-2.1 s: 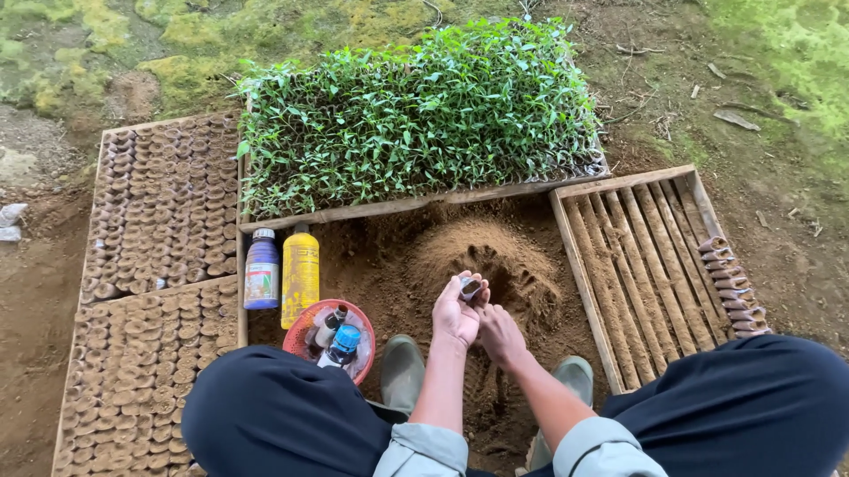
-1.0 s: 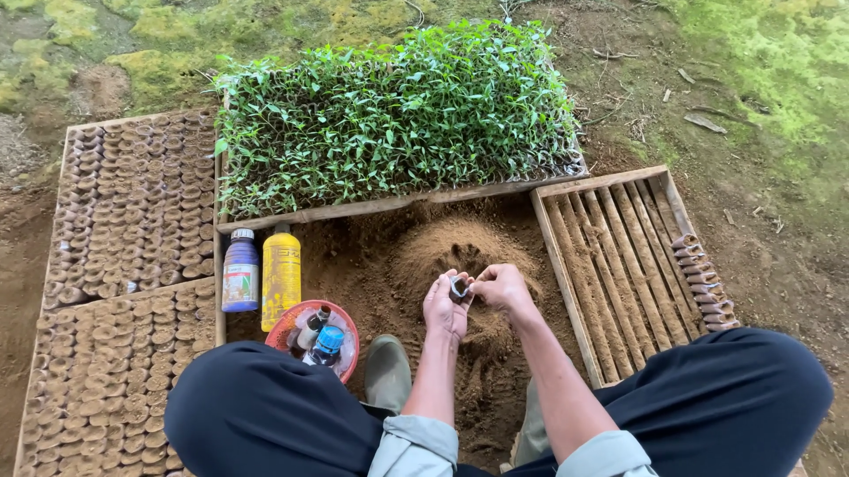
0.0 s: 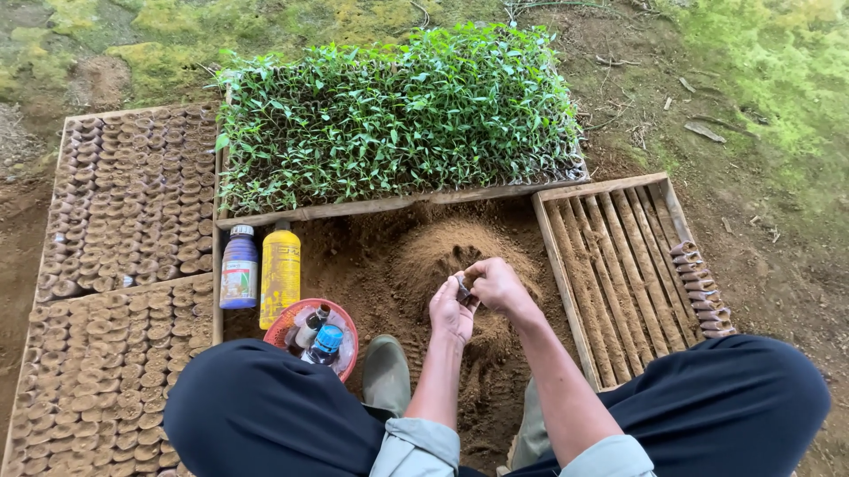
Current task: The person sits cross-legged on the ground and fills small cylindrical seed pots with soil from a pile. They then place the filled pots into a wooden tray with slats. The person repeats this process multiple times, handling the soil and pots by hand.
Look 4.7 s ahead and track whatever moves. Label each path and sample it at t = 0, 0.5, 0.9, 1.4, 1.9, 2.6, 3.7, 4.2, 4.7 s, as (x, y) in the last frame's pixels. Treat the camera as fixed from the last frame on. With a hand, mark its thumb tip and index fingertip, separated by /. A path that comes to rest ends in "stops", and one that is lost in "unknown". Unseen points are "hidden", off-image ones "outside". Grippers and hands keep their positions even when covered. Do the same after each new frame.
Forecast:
right hand: (473, 294)/(458, 282) (469, 282)/(468, 281) (466, 287)/(470, 269) (464, 289)/(456, 277) (473, 282)/(471, 275) (475, 308)/(472, 304) (491, 269)/(486, 269) (475, 319)/(477, 316) (481, 264)/(479, 260)

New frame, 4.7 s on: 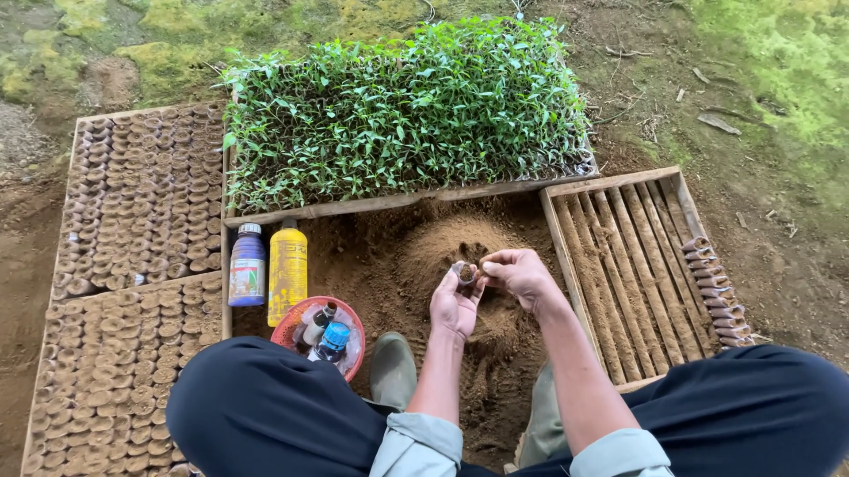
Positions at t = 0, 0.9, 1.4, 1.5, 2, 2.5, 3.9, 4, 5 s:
right hand: (485, 264)/(483, 261) (469, 275)/(475, 264) (479, 311)/(482, 306) (480, 327)/(480, 308) (489, 291)/(489, 287) (469, 277)/(460, 268) (484, 304)/(482, 300) (486, 281)/(486, 277) (472, 272)/(479, 263)

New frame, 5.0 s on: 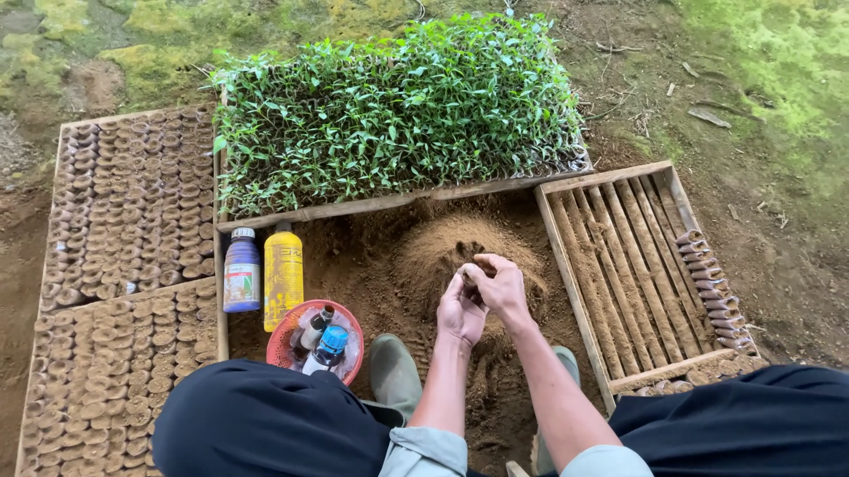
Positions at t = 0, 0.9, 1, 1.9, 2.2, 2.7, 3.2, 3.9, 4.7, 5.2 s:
small soil-filled plastic seed pot: (471, 280) (507, 289) (514, 289) (676, 258) (678, 240) (678, 238) (682, 230) stops
left hand: (458, 270)/(464, 266) (504, 275)/(513, 280) (511, 273)/(520, 279) (632, 253)/(627, 257) (676, 216)/(667, 222) (697, 208)/(696, 219) (669, 210)/(658, 207) (506, 286)/(499, 299) (422, 309)/(418, 300) (304, 323)/(303, 319)
right hand: (468, 270)/(474, 261) (519, 279)/(514, 273) (527, 279)/(520, 273) (700, 250)/(696, 246) (707, 227)/(702, 226) (700, 227)/(697, 230) (679, 224)/(677, 232) (519, 298)/(509, 292) (453, 266)/(468, 293) (444, 284)/(444, 285)

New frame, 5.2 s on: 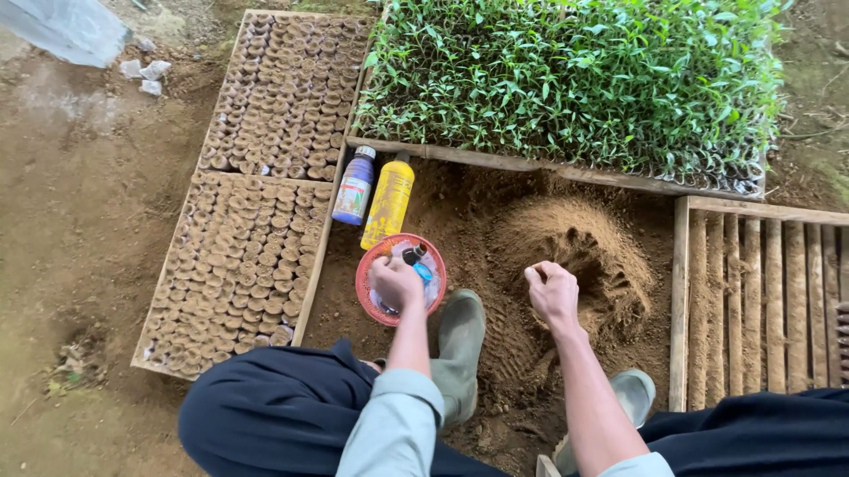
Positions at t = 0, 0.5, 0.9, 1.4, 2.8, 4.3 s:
small clear plastic seedling bag: hidden hidden (429, 255) (502, 276) (516, 277) (592, 286)
left hand: (390, 263)/(391, 259) (383, 254)/(387, 255) (420, 263)/(424, 266) (488, 270)/(491, 275) (408, 250)/(398, 255) (586, 271)/(594, 267)
right hand: (530, 273)/(529, 274) (525, 275)/(523, 277) (482, 271)/(479, 274) (513, 268)/(513, 270) (523, 268)/(523, 269) (591, 282)/(598, 272)

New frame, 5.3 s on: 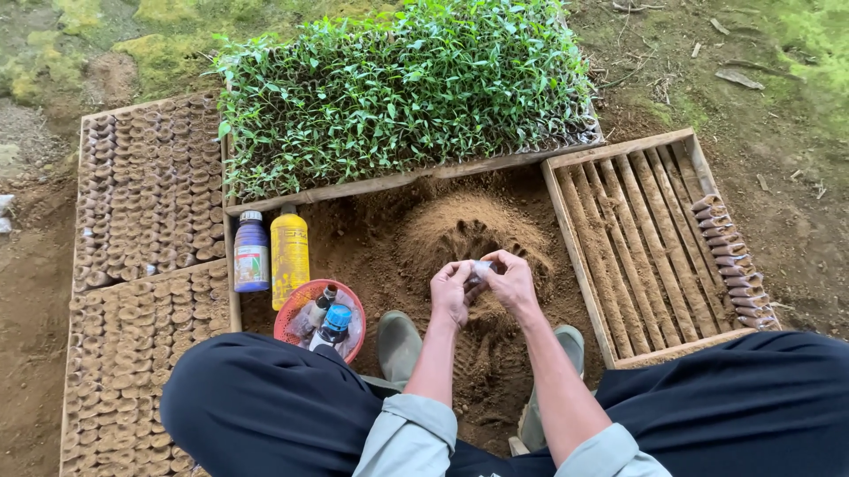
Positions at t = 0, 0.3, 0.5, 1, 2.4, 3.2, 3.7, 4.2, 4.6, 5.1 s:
small clear plastic seedling bag: (480, 270) (480, 268) (479, 272) (481, 273) (445, 278) (451, 273) (459, 275) (478, 266) (477, 268) (476, 273)
left hand: (464, 260)/(469, 261) (468, 262)/(471, 264) (467, 263)/(469, 266) (470, 266)/(472, 270) (429, 276)/(434, 277) (438, 273)/(444, 270) (449, 276)/(452, 275) (483, 284)/(474, 258) (478, 275)/(474, 269) (472, 277)/(473, 280)
right hand: (483, 269)/(484, 262) (480, 266)/(481, 261) (481, 281)/(480, 260) (480, 279)/(482, 265) (473, 274)/(474, 268) (459, 273)/(462, 273) (466, 278)/(465, 277) (485, 268)/(484, 269) (482, 271)/(484, 273) (481, 281)/(480, 279)

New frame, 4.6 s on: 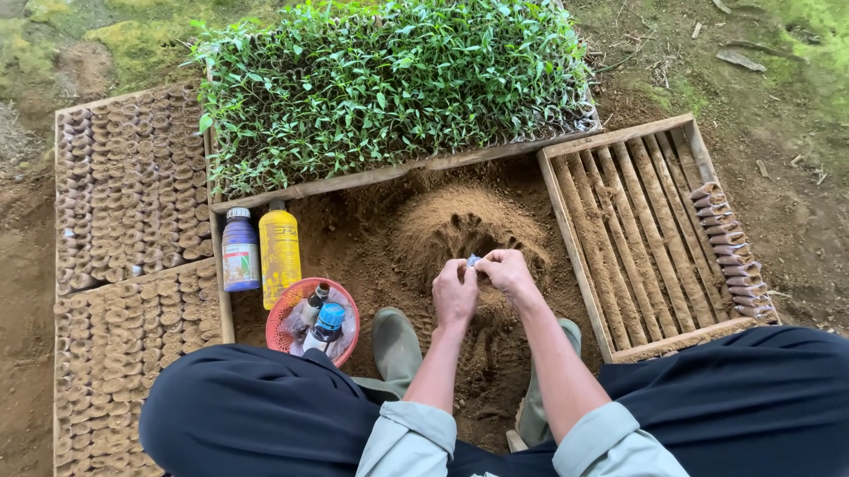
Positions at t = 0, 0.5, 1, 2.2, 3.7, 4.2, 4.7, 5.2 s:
left hand: (473, 272)/(469, 265) (467, 274)/(469, 276) (464, 272)/(466, 277) (469, 276)/(469, 276) (476, 281)/(476, 283) (473, 275)/(474, 276) (464, 265)/(463, 269) (459, 264)/(461, 263)

